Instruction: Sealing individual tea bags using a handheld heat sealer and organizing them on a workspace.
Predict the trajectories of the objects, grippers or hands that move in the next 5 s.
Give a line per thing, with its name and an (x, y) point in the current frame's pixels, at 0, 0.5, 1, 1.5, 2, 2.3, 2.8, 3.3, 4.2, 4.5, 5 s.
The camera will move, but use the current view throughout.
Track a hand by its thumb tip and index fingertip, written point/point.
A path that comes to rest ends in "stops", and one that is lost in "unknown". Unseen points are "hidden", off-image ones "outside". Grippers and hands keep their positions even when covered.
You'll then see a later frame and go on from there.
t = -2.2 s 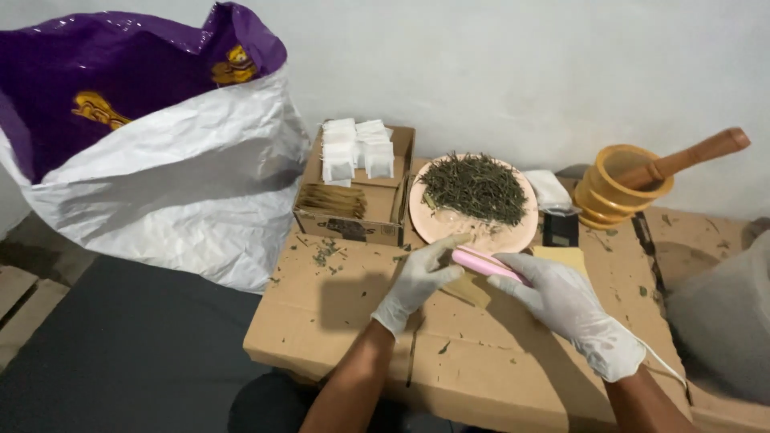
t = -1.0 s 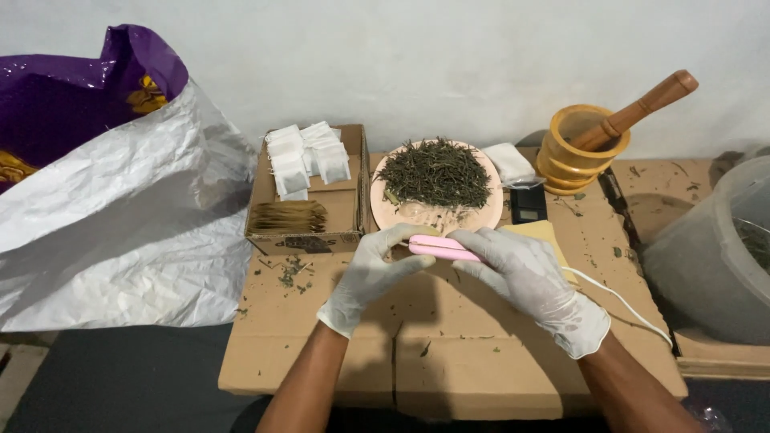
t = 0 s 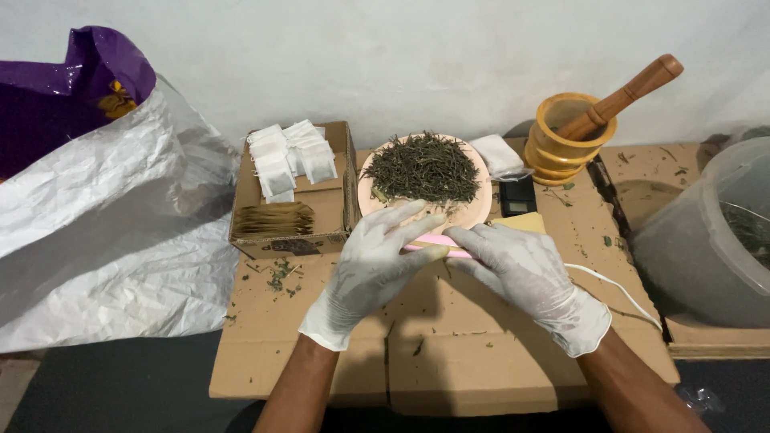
pink handheld heat sealer: (455, 249) (459, 250) (458, 249) (461, 249) (453, 258) (451, 263) (453, 271) (449, 272) (457, 258) (464, 249) (465, 246)
brown paper pouch: (428, 244) hidden hidden hidden (416, 254) (426, 256) (428, 260) (429, 265) (420, 270) stops
left hand: (429, 254)/(450, 251) (426, 255)/(464, 254) (435, 257)/(439, 241) (430, 256)/(425, 227) (431, 262)/(430, 241) (425, 257)/(424, 245) (439, 259)/(432, 256) (426, 255)/(426, 261) (420, 246)/(427, 238) (427, 263)/(429, 253) (426, 260)/(426, 259)
right hand: (455, 262)/(443, 233) (451, 266)/(443, 239) (451, 263)/(444, 236) (459, 261)/(449, 229) (442, 270)/(430, 245) (441, 275)/(429, 248) (435, 282)/(436, 262) (441, 285)/(435, 263) (445, 271)/(435, 250) (450, 258)/(443, 243) (453, 257)/(449, 245)

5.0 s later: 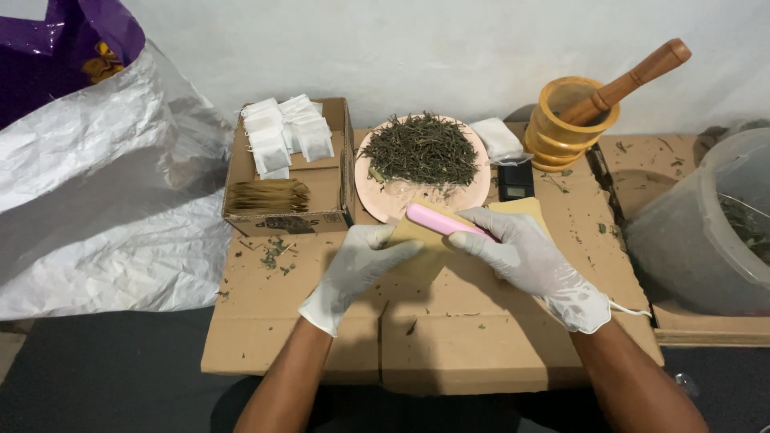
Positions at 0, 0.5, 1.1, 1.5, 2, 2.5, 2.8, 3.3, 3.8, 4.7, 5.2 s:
pink handheld heat sealer: (463, 230) (465, 231) (466, 234) (464, 236) (573, 196) (593, 228) (580, 235) (585, 244) stops
brown paper pouch: (420, 253) (422, 253) (422, 257) (422, 256) (369, 218) (361, 216) (365, 214) (371, 208) (379, 203) (403, 264) (330, 183)
left hand: (422, 244)/(422, 243) (413, 243)/(412, 251) (412, 249)/(410, 260) (411, 246)/(408, 256) (369, 213)/(374, 215) (354, 209)/(364, 215) (344, 214)/(357, 222) (354, 210)/(377, 208) (359, 206)/(391, 204) (404, 253)/(404, 238) (320, 175)/(324, 172)
right hand: (450, 241)/(446, 229) (451, 241)/(447, 230) (455, 242)/(448, 229) (448, 248)/(443, 228) (555, 203)/(566, 178) (570, 230)/(597, 214) (563, 237)/(589, 218) (575, 197)/(592, 188) (426, 219)/(424, 204) (423, 254)/(429, 247) (427, 241)/(422, 217)

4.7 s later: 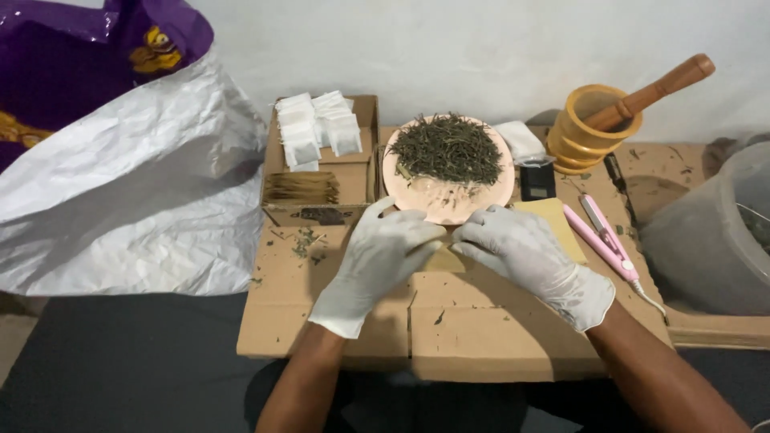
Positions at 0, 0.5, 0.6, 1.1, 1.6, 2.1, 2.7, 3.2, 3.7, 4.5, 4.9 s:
brown paper pouch: (440, 256) (374, 176) (348, 152) (320, 155) (318, 165) (321, 176) (325, 178) hidden hidden hidden hidden
left hand: (442, 246)/(443, 231) (366, 169)/(369, 166) (338, 148)/(343, 137) (311, 145)/(312, 139) (302, 155)/(302, 151) (307, 163)/(302, 166) (332, 159)/(307, 168) (334, 148)/(318, 146) (421, 274)/(413, 270) (431, 271)/(432, 263) (431, 270)/(432, 264)
right hand: (459, 247)/(465, 241) (462, 235)/(457, 212) (463, 245)/(459, 226) (454, 277)/(447, 266) (458, 268)/(450, 259) (451, 268)/(446, 259) (453, 267)/(449, 261) (456, 264)/(453, 261) (463, 253)/(461, 247) stops

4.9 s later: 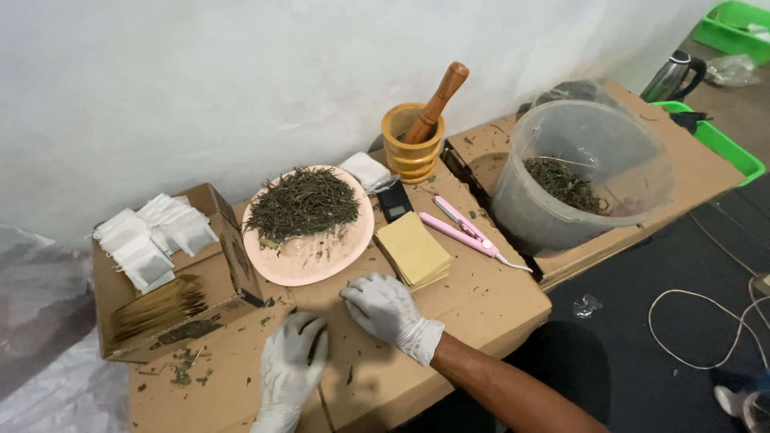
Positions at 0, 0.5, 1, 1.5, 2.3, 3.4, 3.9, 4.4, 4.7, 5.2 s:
left hand: (323, 331)/(323, 323) (322, 331)/(324, 322) (324, 332)/(325, 320) (323, 332)/(324, 320) (322, 334)/(322, 318) (272, 318)/(268, 303) (125, 238)/(116, 235) (168, 253)/(135, 250) (173, 258)/(141, 245) (159, 250)/(138, 247)

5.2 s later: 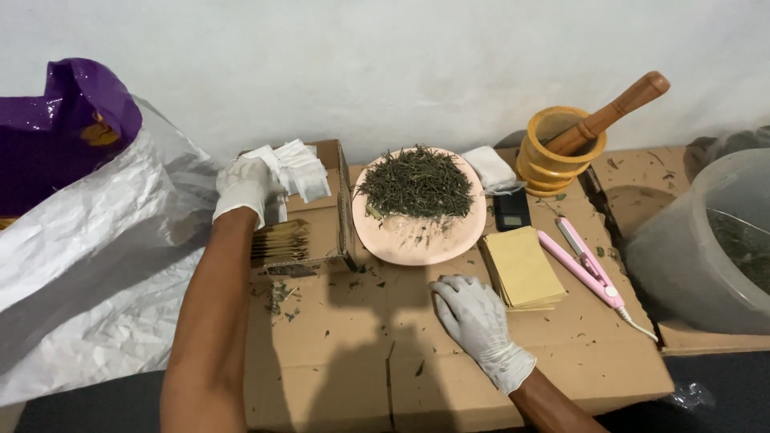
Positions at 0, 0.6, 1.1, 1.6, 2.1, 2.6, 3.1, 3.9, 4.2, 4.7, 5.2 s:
pink handheld heat sealer: (585, 268) (585, 268) (585, 268) (585, 268) (585, 268) (585, 268) (585, 268) (585, 268) (588, 269) (610, 265) (552, 313)
white tea bag: hidden (274, 152) (384, 248) (426, 291) (427, 300) (466, 301) (444, 310) (406, 299) (412, 301) (416, 310) (447, 326)
left hand: (281, 189)/(265, 181) (284, 164)/(269, 170) (393, 285)/(387, 272) (429, 317)/(426, 293) (418, 304)/(422, 287) (376, 293)/(369, 289) (429, 357)/(422, 293) (408, 303)/(394, 259) (412, 302)/(400, 262) (410, 311)/(403, 269) (439, 329)/(433, 289)
right hand: (438, 295)/(433, 286) (440, 297)/(435, 288) (441, 287)/(436, 274) (431, 275)/(429, 264) (440, 287)/(434, 285) (470, 281)/(466, 279) (444, 292)/(444, 286) (576, 262)/(594, 241) (568, 273)/(594, 267) (600, 275)/(610, 260) (537, 339)/(525, 287)

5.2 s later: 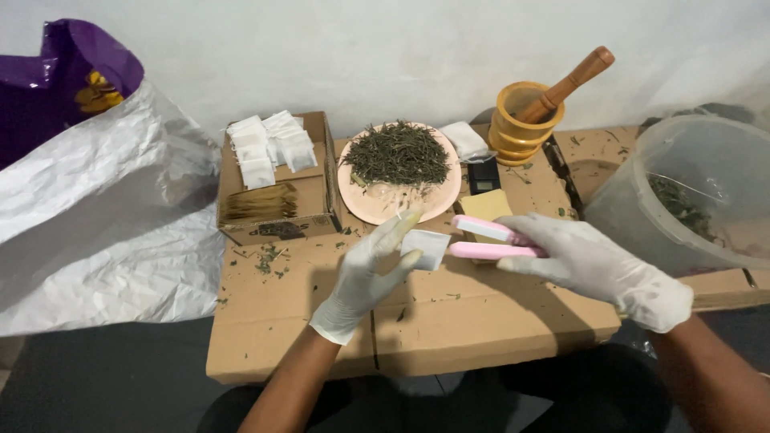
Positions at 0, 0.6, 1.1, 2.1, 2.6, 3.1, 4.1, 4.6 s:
pink handheld heat sealer: (515, 245) (469, 240) (475, 224) (444, 218) (439, 224) (434, 225) (435, 226) (435, 212)
white tea bag: (425, 249) (427, 248) (423, 244) (411, 245) (407, 248) stops
left hand: (418, 255)/(412, 217) (421, 253)/(421, 212) (417, 247)/(416, 206) (409, 247)/(403, 210) (408, 254)/(399, 220) (404, 254)/(396, 217) (392, 251)/(365, 195) (406, 252)/(406, 243)
right hand: (502, 265)/(494, 228) (444, 256)/(438, 228) (436, 251)/(431, 228) (427, 249)/(420, 228) (428, 254)/(425, 238) (426, 252)/(424, 239) (428, 249)/(419, 231) (426, 239)/(416, 219)

